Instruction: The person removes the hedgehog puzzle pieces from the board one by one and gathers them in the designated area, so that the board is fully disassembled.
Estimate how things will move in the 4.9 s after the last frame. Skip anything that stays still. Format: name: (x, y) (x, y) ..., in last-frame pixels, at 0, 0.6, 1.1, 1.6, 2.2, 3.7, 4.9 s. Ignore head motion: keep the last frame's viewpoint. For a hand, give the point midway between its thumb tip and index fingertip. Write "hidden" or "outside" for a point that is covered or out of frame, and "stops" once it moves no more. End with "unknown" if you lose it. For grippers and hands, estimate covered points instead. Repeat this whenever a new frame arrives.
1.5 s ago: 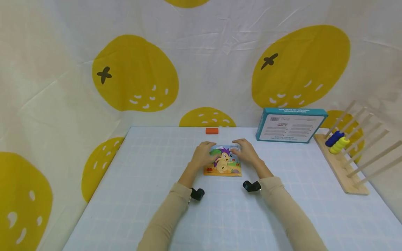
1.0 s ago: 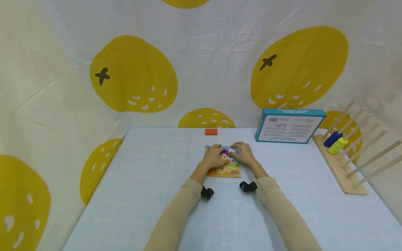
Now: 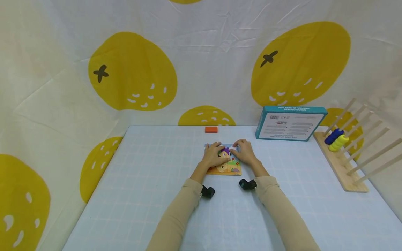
puzzle piece with cloud and pink butterfly: (233, 149) (233, 149) (233, 148) (234, 148) (243, 146) (284, 152) (284, 154)
right hand: (232, 150) (232, 150) (232, 150) (232, 149) (245, 143) (286, 152) (263, 146)

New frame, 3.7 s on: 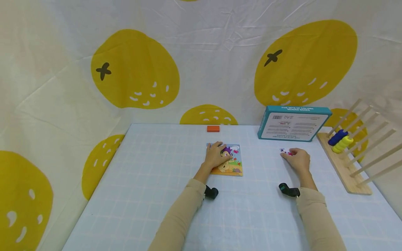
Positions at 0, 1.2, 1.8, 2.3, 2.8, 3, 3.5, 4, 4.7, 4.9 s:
left hand: (229, 152) (229, 153) (226, 155) (222, 158) stops
right hand: (289, 153) (265, 146) (231, 147) (223, 150) stops

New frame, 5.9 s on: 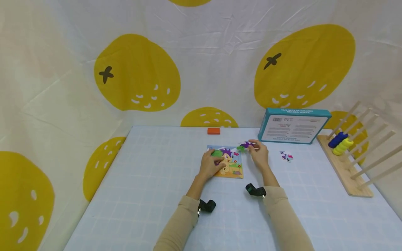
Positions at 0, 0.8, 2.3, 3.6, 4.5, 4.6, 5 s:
puzzle piece with purple spikes: (245, 146) (271, 153) stops
right hand: (250, 144) (274, 151) (275, 153) (230, 157) (227, 158) (227, 158) (222, 154)

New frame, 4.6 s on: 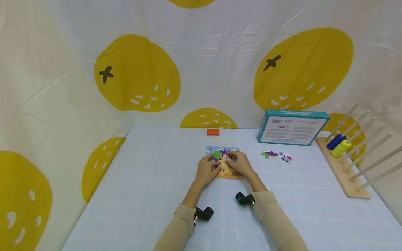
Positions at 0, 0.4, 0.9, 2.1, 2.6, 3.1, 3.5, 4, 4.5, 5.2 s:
puzzle piece with sky and green leaf: (212, 151) (212, 151) (212, 151) (213, 152) (213, 150) (246, 149) (254, 153) stops
right hand: (226, 159) (222, 154) (214, 153) (215, 153) (218, 148) (250, 146) (258, 150) stops

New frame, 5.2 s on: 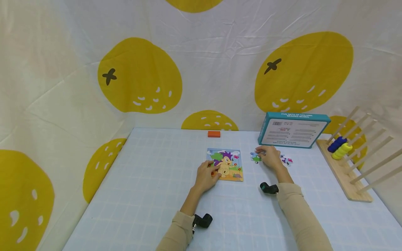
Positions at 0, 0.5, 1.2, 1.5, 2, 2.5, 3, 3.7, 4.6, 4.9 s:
right hand: (258, 153) (258, 153) (259, 154) (259, 154) (256, 150) (231, 162) (232, 163) stops

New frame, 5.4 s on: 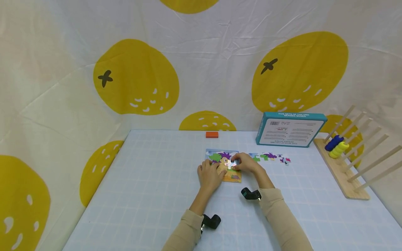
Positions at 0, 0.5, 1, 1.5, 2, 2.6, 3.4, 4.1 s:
puzzle piece with hedgehog face and flower: (232, 164) (233, 163) (236, 161) (268, 164) (291, 170) stops
right hand: (231, 166) (232, 166) (236, 163) (270, 163) (295, 167) stops

